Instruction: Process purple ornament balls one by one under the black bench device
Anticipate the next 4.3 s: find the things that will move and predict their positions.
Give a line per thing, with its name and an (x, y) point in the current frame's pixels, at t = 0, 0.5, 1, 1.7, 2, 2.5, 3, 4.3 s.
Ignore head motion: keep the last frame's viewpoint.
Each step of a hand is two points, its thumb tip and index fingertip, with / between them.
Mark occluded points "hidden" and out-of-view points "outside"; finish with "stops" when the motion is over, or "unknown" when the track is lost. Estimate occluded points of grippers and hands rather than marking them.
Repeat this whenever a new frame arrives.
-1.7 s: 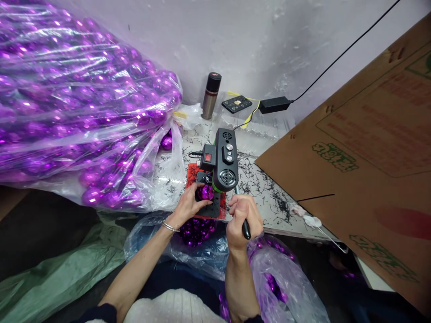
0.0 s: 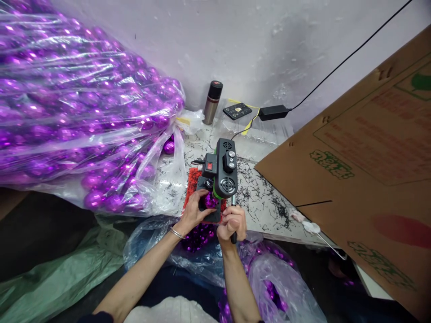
purple ornament ball: (169, 146) (169, 146) (169, 142) (171, 166) (195, 188) (201, 194) (210, 198) (211, 201)
black-handled drill press lever: (234, 232) (251, 230) (239, 232) (246, 232) (249, 229) (247, 232) (246, 232) (233, 232)
left hand: (212, 207)/(207, 193) (210, 214)/(207, 199) (173, 149)/(173, 140) (169, 156)/(171, 156) (193, 180)/(193, 183) (205, 195)/(199, 183) (212, 204)/(207, 189) (214, 207)/(211, 191)
right hand: (235, 220)/(221, 221) (245, 206)/(231, 220) (238, 212)/(225, 225) (242, 207)/(229, 222) (243, 204)/(231, 220) (241, 207)/(229, 220) (240, 208)/(228, 218) (235, 220)/(221, 221)

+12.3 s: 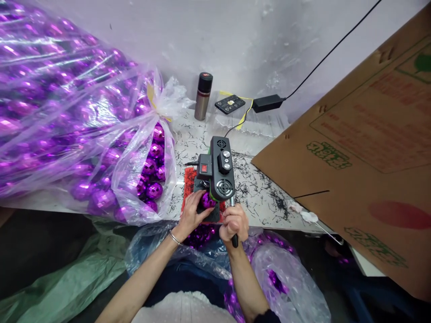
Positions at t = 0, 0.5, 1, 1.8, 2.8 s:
purple ornament ball: (207, 200) (210, 200) (204, 225) hidden hidden
black-handled drill press lever: (234, 234) (234, 231) (248, 229) (243, 231) (249, 232)
left hand: (213, 206)/(207, 192) (214, 207)/(208, 192) (208, 240)/(201, 216) (176, 225)/(180, 224) (187, 196)/(192, 194)
right hand: (234, 222)/(222, 224) (231, 222)/(220, 222) (244, 209)/(229, 223) (238, 212)/(226, 223) (244, 207)/(230, 222)

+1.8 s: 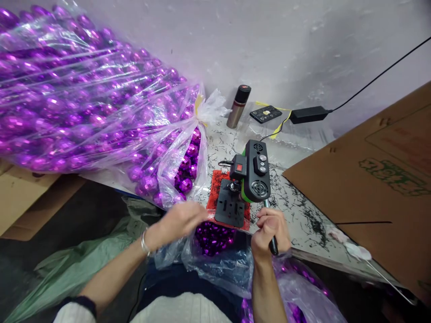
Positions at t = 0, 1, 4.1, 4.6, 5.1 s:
black-handled drill press lever: (272, 240) (281, 241) (279, 230) stops
left hand: (202, 219)/(204, 220) (216, 195)/(218, 194) (183, 194)/(182, 191) (194, 175)/(196, 164) (193, 174)/(188, 164)
right hand: (270, 217)/(254, 227) (278, 212)/(261, 225) unknown

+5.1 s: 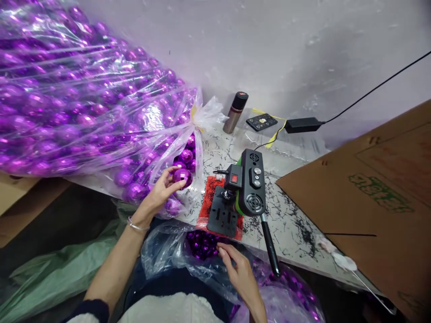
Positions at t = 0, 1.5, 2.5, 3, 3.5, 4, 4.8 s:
purple ornament ball: (182, 178) (225, 212) (227, 213) (227, 212) (223, 216) hidden hidden
purple ornament ball: hidden (183, 184) (183, 184) (183, 184) (183, 184) (183, 184) (191, 191)
black-handled drill press lever: (270, 248) (270, 248) (254, 254) (252, 253) (274, 258) (264, 258) (265, 259)
left hand: (186, 182)/(181, 170) (229, 220)/(223, 202) (231, 222)/(225, 204) (231, 222)/(225, 204) (225, 227)/(223, 209) (189, 198)/(195, 193) (190, 190)/(192, 182)
right hand: (220, 250)/(214, 246) (245, 253)/(245, 239) (256, 247)/(240, 245) (253, 247)/(238, 244) (270, 233)/(253, 245) (261, 236)/(245, 246) (260, 234)/(246, 245)

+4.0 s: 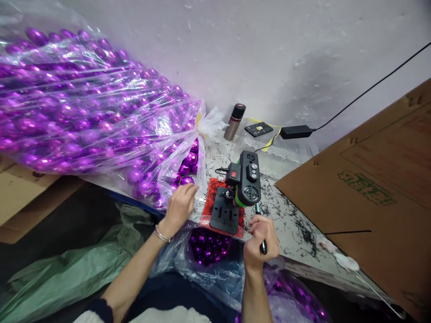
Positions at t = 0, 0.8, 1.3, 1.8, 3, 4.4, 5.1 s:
purple ornament ball: (187, 182) (196, 187) (223, 208) (227, 209) (227, 210) hidden hidden
purple ornament ball: hidden hidden (197, 160) (197, 160) (197, 160) (197, 160) (219, 203)
black-handled drill press lever: (263, 241) (264, 241) (262, 242) (262, 241) (247, 239) (259, 242) (268, 241)
left hand: (193, 196)/(199, 191) (195, 186)/(197, 180) (226, 216)/(221, 199) (229, 217)/(226, 201) (230, 217)/(226, 201) (199, 166)/(195, 153) (219, 206)/(214, 198)
right hand: (260, 223)/(246, 235) (259, 222)/(247, 233) (259, 224)/(246, 231) (257, 224)/(245, 231) (249, 233)/(236, 235) (256, 224)/(244, 235) (262, 221)/(249, 231)

